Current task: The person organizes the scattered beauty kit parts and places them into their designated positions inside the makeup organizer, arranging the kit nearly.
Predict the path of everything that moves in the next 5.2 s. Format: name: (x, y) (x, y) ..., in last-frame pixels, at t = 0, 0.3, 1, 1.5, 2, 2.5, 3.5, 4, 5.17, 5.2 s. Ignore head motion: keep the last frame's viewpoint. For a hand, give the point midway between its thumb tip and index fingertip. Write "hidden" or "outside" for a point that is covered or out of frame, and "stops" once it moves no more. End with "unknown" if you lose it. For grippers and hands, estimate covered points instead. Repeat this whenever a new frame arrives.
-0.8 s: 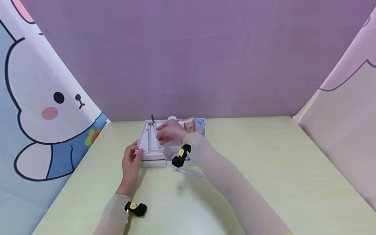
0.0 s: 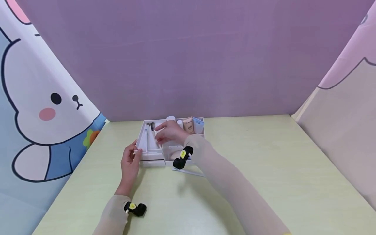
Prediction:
thin pale blue makeup brush: (191, 172) (191, 172) (191, 172) (191, 172) (191, 172) (191, 172) (192, 179) (192, 180) (183, 167) (183, 166)
right hand: (154, 134) (154, 135) (164, 141) (174, 151) (182, 162) (189, 169) (193, 178) (193, 180) (183, 168) (182, 168)

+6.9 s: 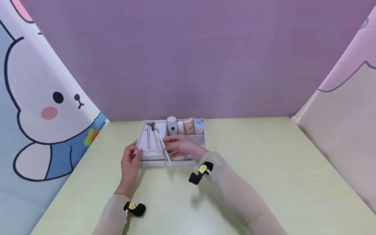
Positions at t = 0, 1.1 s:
thin pale blue makeup brush: (164, 148) (157, 134)
right hand: (162, 145) (155, 134)

